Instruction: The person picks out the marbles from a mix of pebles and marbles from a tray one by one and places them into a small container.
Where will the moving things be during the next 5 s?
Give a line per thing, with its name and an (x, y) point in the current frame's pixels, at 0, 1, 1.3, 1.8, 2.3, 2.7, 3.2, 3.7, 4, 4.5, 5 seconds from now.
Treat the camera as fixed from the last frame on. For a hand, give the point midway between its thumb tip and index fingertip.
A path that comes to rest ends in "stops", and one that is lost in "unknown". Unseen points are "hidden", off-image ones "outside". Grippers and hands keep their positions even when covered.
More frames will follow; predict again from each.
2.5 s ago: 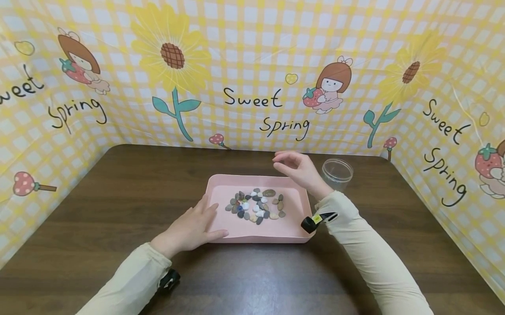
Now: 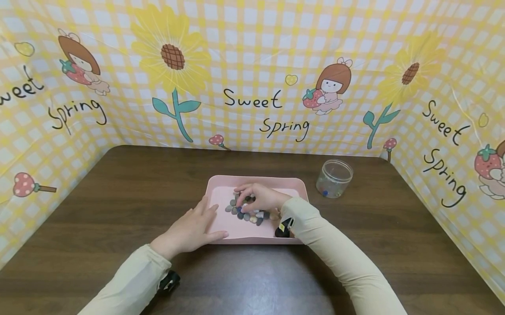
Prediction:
blue glass marble: (239, 209) (239, 203) (243, 199) (252, 194) (259, 190) (267, 187) (276, 183) (285, 178) (291, 175) (303, 173) (315, 169)
right hand: (232, 208) (234, 202) (237, 199) (244, 193) (252, 189) (260, 186) (268, 183) (278, 178) (284, 176) (295, 172) (308, 169)

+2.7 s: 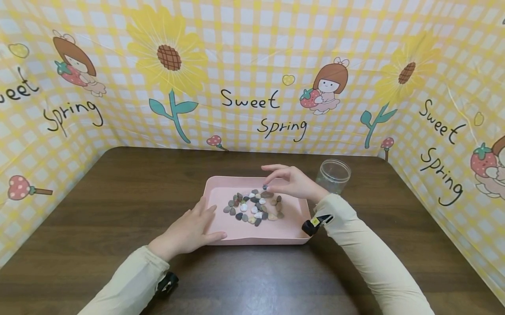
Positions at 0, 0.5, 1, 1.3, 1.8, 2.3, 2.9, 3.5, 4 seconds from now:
blue glass marble: (265, 187) (274, 183) (283, 178) (289, 175) (301, 173) (313, 169) (325, 165) (334, 162) (336, 162)
right hand: (258, 186) (266, 183) (276, 179) (281, 177) (293, 173) (306, 169) (317, 164) (325, 162) (326, 161)

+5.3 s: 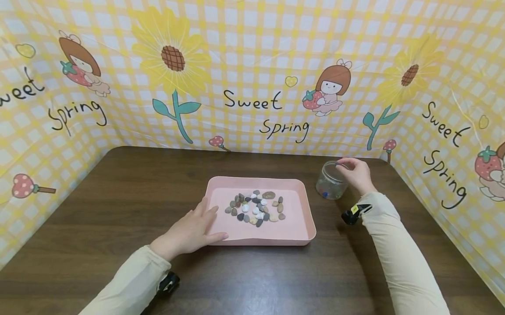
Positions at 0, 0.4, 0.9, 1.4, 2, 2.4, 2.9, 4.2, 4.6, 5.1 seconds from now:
blue glass marble: (337, 165) (329, 194) stops
yellow glass marble: (242, 205) (242, 205) (242, 205) (242, 205) (242, 205) (242, 205) (242, 205) (243, 201) (245, 195) (250, 190)
right hand: (329, 164) (328, 163) (315, 155) (285, 161) (258, 171) (243, 182) (238, 193) (237, 200) (239, 194) (241, 187)

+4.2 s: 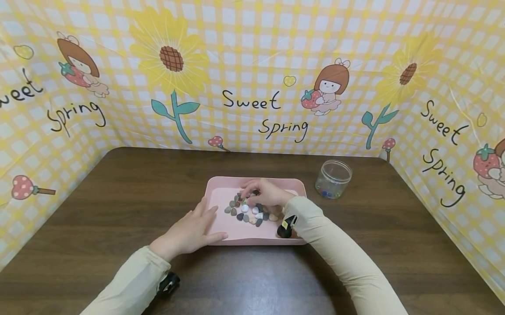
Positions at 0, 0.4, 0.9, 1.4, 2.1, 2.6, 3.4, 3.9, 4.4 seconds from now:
yellow glass marble: (242, 201) (244, 195) (249, 189) (256, 184) (267, 178) (276, 175) (295, 170) (310, 167) (322, 165)
right hand: (237, 200) (238, 194) (240, 187) (247, 182) (259, 177) (268, 175) (286, 169) (300, 166) (312, 164)

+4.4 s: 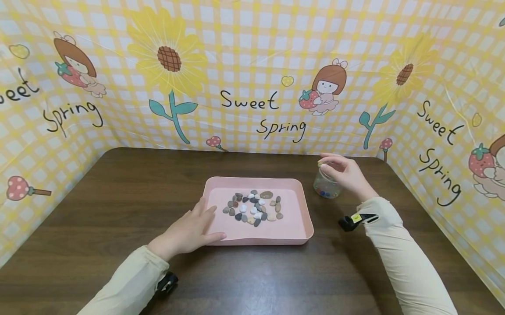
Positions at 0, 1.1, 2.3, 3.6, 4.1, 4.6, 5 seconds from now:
yellow glass marble: (320, 164) (336, 160) (333, 165) (335, 193) stops
right hand: (310, 164) (326, 160) (325, 164) (286, 160) (260, 170) (240, 181) (231, 192)

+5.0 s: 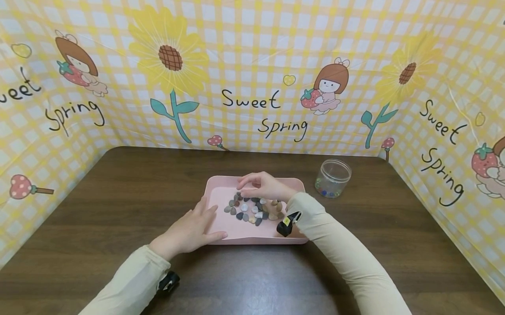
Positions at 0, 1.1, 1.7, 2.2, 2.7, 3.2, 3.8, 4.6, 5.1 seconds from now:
red glass marble: (237, 204) (237, 204) (236, 204) (237, 200) (241, 195) (247, 190) (257, 184) (271, 177) (286, 173)
right hand: (233, 191) (229, 202) (229, 203) (231, 199) (234, 194) (240, 189) (249, 184) (265, 178) (279, 173)

